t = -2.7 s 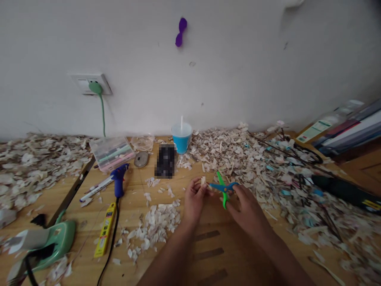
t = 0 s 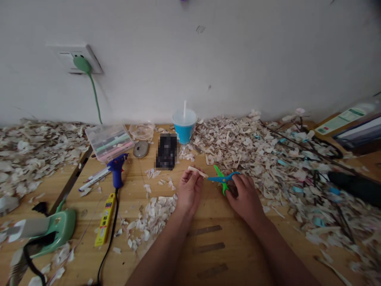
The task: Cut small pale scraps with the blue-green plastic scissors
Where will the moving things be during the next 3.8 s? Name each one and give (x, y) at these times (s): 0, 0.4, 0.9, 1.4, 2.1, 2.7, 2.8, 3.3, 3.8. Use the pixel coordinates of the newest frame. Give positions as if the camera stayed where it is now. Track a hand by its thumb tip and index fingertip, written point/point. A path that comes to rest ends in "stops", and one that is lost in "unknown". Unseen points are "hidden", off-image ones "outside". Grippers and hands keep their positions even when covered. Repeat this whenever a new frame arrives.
thin pale scrap strip: (198, 172) (205, 174) (202, 172) (195, 170) (200, 171) (199, 170) (201, 171) (207, 173) (209, 175)
left hand: (198, 172)/(195, 169) (206, 175)/(202, 171) (203, 174)/(199, 169) (198, 171)/(194, 166) (201, 172)/(196, 167) (200, 171)/(195, 166) (202, 172)/(197, 166) (208, 175)/(207, 170) (215, 181)/(217, 182)

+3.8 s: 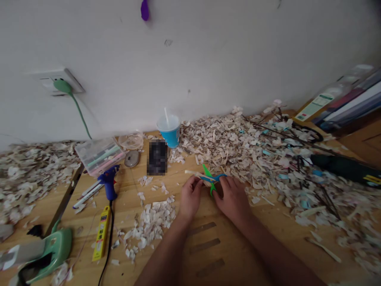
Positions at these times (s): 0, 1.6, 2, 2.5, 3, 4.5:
left hand: (203, 180)/(205, 181) (201, 179)/(196, 172) (198, 178)/(198, 176) (203, 179)/(201, 175) (195, 177)/(192, 177) (200, 180)/(196, 181)

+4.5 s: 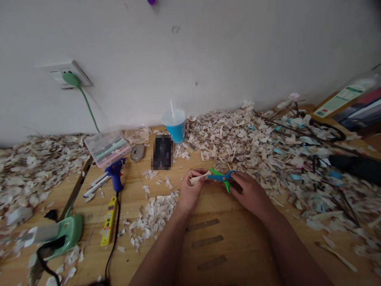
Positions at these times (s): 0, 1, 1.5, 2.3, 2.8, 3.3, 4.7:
blue-green plastic scissors: (223, 178) (223, 180) (215, 181) (221, 177) (216, 183) (221, 180) (213, 182)
left hand: (205, 176)/(201, 177) (209, 181)/(211, 183) (206, 175)/(205, 172) (202, 173)/(203, 177) (210, 182)/(203, 178) (206, 176)/(207, 176) (204, 174)/(204, 176)
right hand: (231, 185)/(227, 178) (231, 187)/(227, 180) (223, 190)/(220, 186) (226, 185)/(224, 180) (225, 190)/(221, 187) (230, 188)/(227, 183) (222, 192)/(220, 190)

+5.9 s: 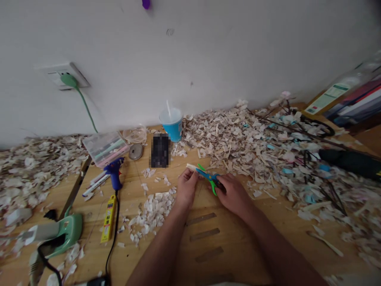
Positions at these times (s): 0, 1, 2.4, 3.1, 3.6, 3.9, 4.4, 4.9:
thin pale scrap strip: (194, 168) (194, 168) (200, 170) (205, 173) (203, 175) (208, 177) (205, 178) (203, 179)

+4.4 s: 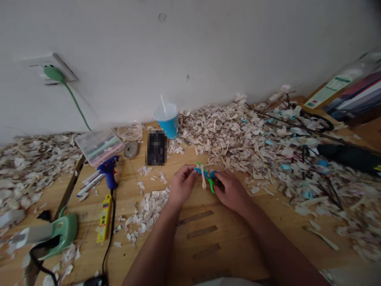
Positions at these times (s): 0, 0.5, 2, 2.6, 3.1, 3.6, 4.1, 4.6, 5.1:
thin pale scrap strip: (202, 176) (200, 177) (200, 176) (194, 174) (194, 173) (194, 172) (192, 173) (194, 175) (195, 175)

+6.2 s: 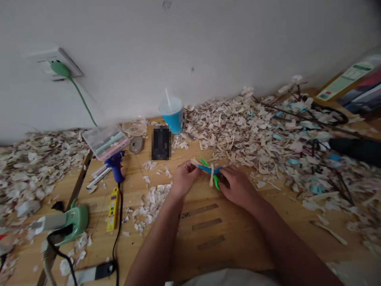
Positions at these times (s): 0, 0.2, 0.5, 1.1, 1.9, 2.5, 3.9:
thin pale scrap strip: (204, 167) (204, 167) (212, 173) (216, 176) (217, 177) (218, 178) (221, 182)

